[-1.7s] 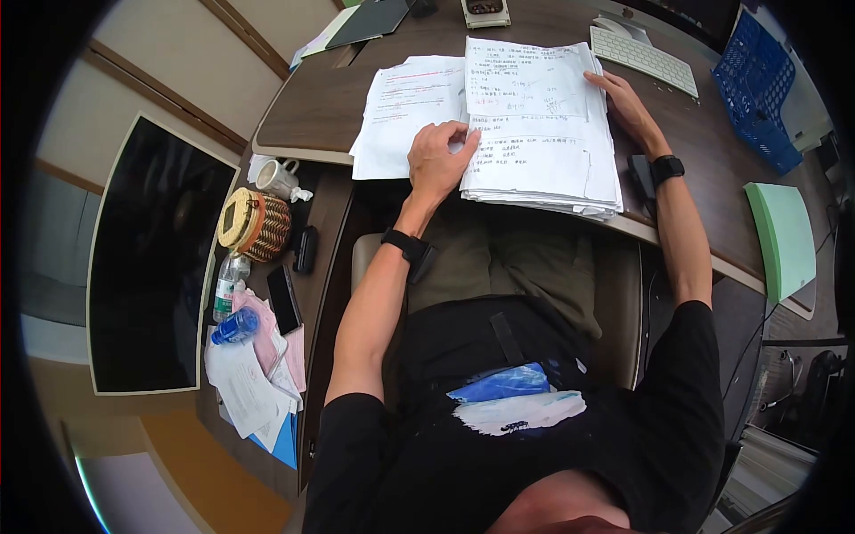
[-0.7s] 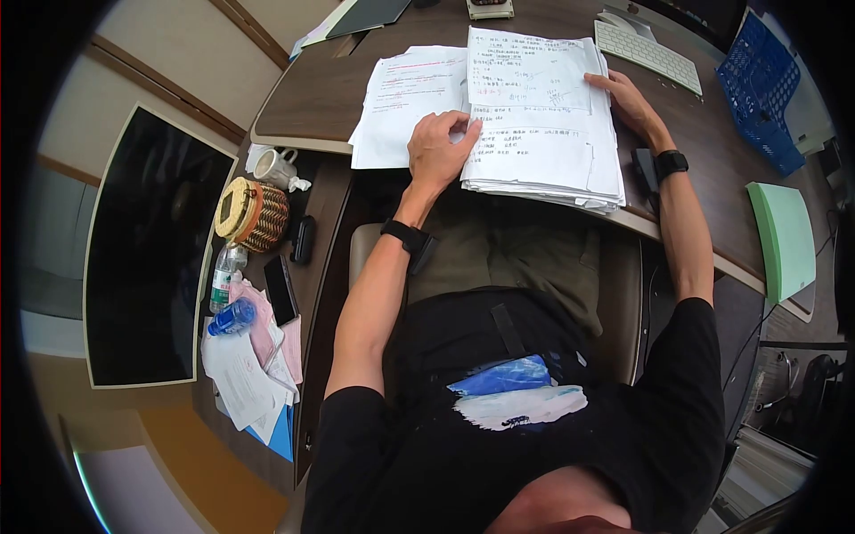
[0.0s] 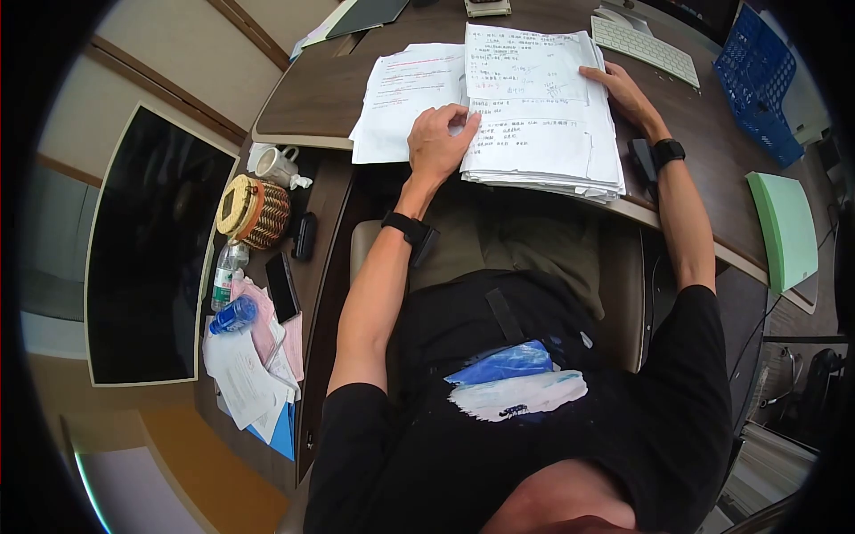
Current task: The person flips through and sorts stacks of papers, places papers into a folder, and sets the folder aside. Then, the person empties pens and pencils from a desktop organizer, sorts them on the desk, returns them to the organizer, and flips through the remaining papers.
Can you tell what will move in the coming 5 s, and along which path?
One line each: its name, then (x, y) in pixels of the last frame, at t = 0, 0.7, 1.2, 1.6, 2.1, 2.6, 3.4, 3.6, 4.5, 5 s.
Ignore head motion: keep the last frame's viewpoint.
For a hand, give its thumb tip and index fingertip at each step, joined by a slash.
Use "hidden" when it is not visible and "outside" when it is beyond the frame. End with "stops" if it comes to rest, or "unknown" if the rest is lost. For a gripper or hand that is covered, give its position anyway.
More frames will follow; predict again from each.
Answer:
creased sheet with black handwriting: (533, 103) (532, 103) (532, 106) (532, 105) (530, 105) (533, 103) (393, 87) (396, 98) stops
left hand: (480, 119)/(464, 116) (480, 120)/(464, 116) (479, 120)/(464, 116) (477, 119)/(465, 119) (478, 119)/(464, 117) (476, 117)/(463, 116) (344, 104)/(339, 106) (350, 109)/(346, 111) (488, 118)/(469, 104) (471, 113)/(459, 101)

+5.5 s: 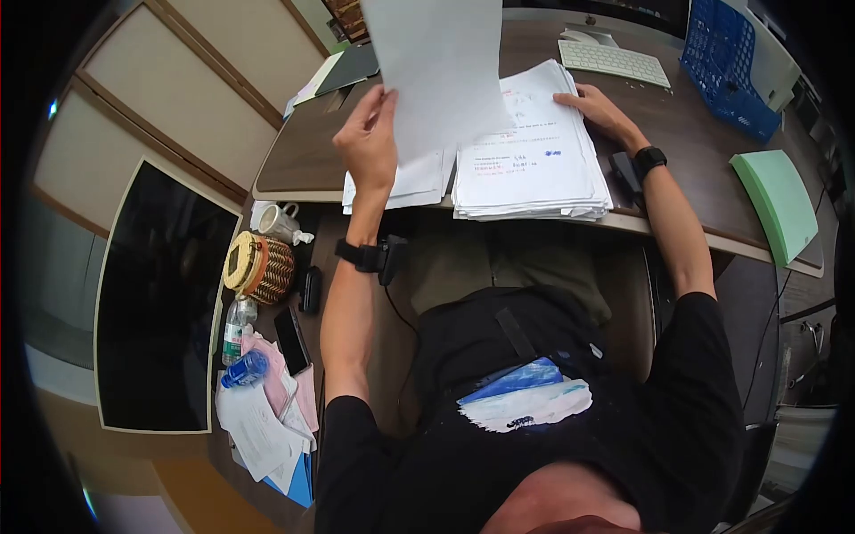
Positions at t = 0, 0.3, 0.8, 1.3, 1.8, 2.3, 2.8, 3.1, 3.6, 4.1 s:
blank white sheet: (438, 67) (512, 143) (376, 84) (393, 131) (402, 138) (402, 138) (402, 138) (402, 138) hidden hidden
sheet with red and blue notes: (524, 147) (524, 147) (524, 147) (524, 147) (524, 147) (520, 142) (511, 142) (507, 141) (417, 122) (395, 149)
left hand: (401, 102)/(393, 91) (445, 172)/(457, 164) (318, 103)/(317, 100) (346, 145)/(339, 146) (418, 141)/(411, 139) (469, 151)/(452, 142) (459, 153)/(449, 143) (452, 148)/(444, 145) (363, 130)/(358, 129) (349, 148)/(340, 147)

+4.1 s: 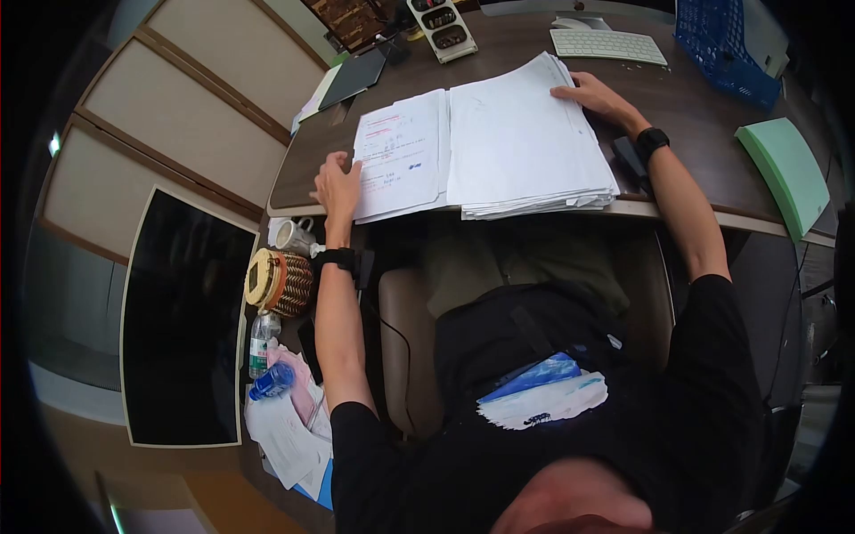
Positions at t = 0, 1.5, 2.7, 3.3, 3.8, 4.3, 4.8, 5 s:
white sheet with small blue scribble: (518, 140) (521, 150) (363, 119) (404, 145) (383, 157) (395, 159) (405, 152) (405, 152)
left hand: (355, 159)/(345, 159) (482, 185)/(493, 176) (323, 101)/(314, 89) (350, 152)/(357, 148) (339, 156)/(340, 151) (366, 151)/(351, 143) (406, 143)/(381, 130) (452, 135)/(437, 131)

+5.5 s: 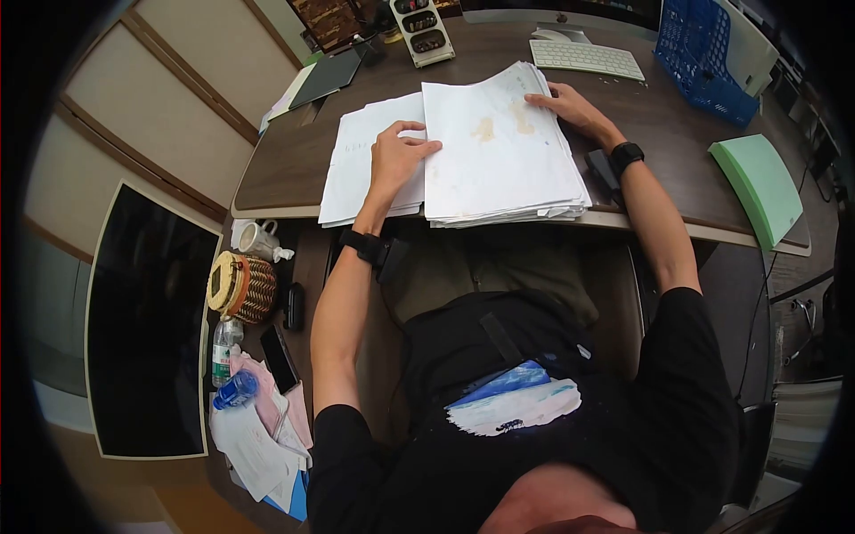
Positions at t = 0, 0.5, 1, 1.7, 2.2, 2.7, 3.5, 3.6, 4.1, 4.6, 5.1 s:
white sheet with brown stains: (497, 147) (484, 144) (383, 129) (335, 133) (373, 161) (361, 142) (361, 142) (361, 142) hidden hidden hidden
sheet with faint red writing: hidden hidden (501, 149) (501, 149) (501, 149) (495, 149) (472, 136) (458, 132) (374, 162) (393, 130) (393, 130)
sheet with handwritten list column: hidden hidden hidden hidden hidden hidden (552, 171) (552, 171) (552, 171) (552, 171) (500, 152)
left hand: (438, 147)/(422, 132) (429, 147)/(415, 144) (332, 138)/(332, 136) (315, 154)/(320, 154) (325, 159)/(317, 159) (432, 153)/(415, 154) (413, 142)/(401, 140) (392, 134)/(384, 131) (317, 168)/(311, 169) (348, 149)/(340, 148) (441, 150)/(427, 149)

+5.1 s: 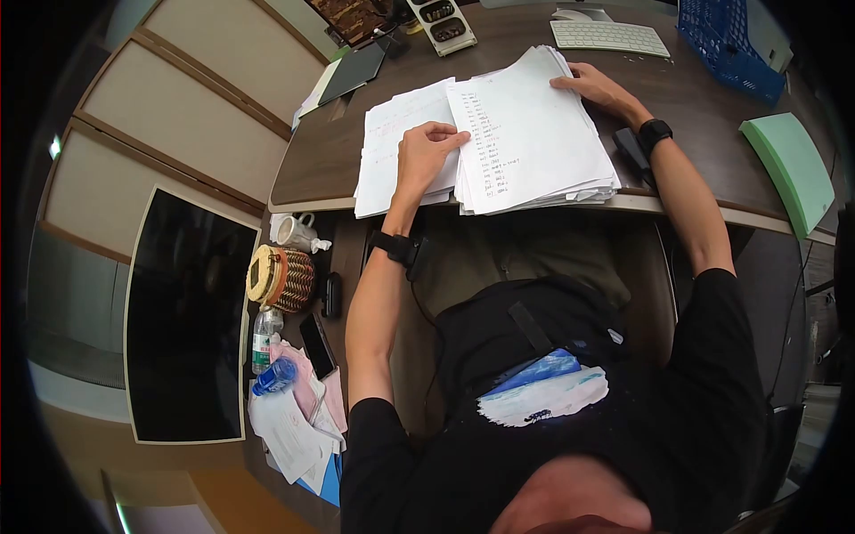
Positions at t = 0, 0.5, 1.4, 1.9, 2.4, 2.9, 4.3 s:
sheet with handwritten list column: (525, 136) (523, 137) (514, 128) (490, 126) (399, 146) (408, 151) hidden
sheet with printed paragraphs: hidden hidden hidden (527, 133) (527, 133) (527, 133) (408, 144)
left hand: (468, 137)/(455, 136) (462, 135)/(454, 136) (449, 128)/(440, 127) (425, 123)/(422, 122) (350, 146)/(352, 150) (369, 142)/(357, 143) (360, 144)/(357, 143)

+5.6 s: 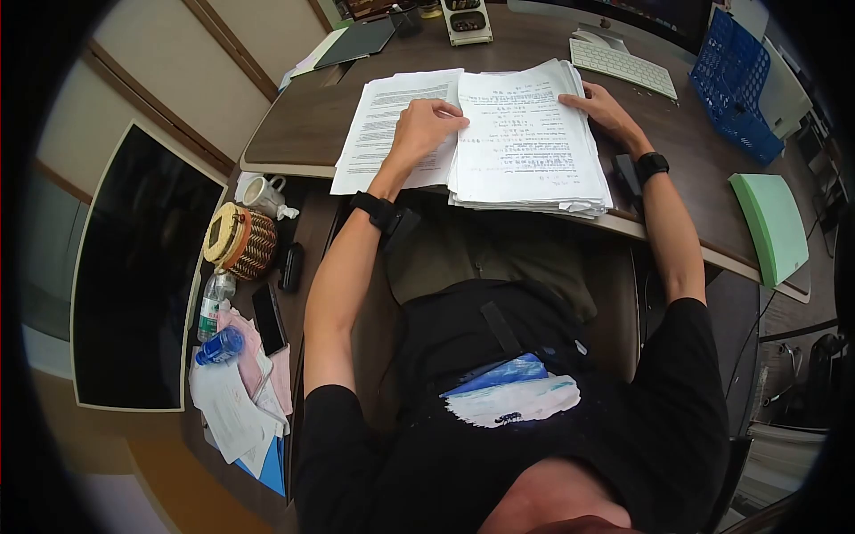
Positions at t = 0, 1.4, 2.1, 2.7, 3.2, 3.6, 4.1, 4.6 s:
sheet with dense blue handwriting: (524, 138) (392, 130) (389, 116) (389, 116) (389, 116) (389, 116) (389, 116) hidden
printed table sheet with red stamp: hidden (522, 136) (522, 136) (520, 140) (517, 138) (512, 135) (462, 105) (380, 133)
left hand: (467, 127)/(457, 120) (347, 126)/(340, 125) (459, 121)/(445, 121) (471, 130)/(458, 122) (468, 126)/(454, 121) (465, 121)/(451, 115) (417, 99)/(413, 100) (334, 124)/(332, 124)

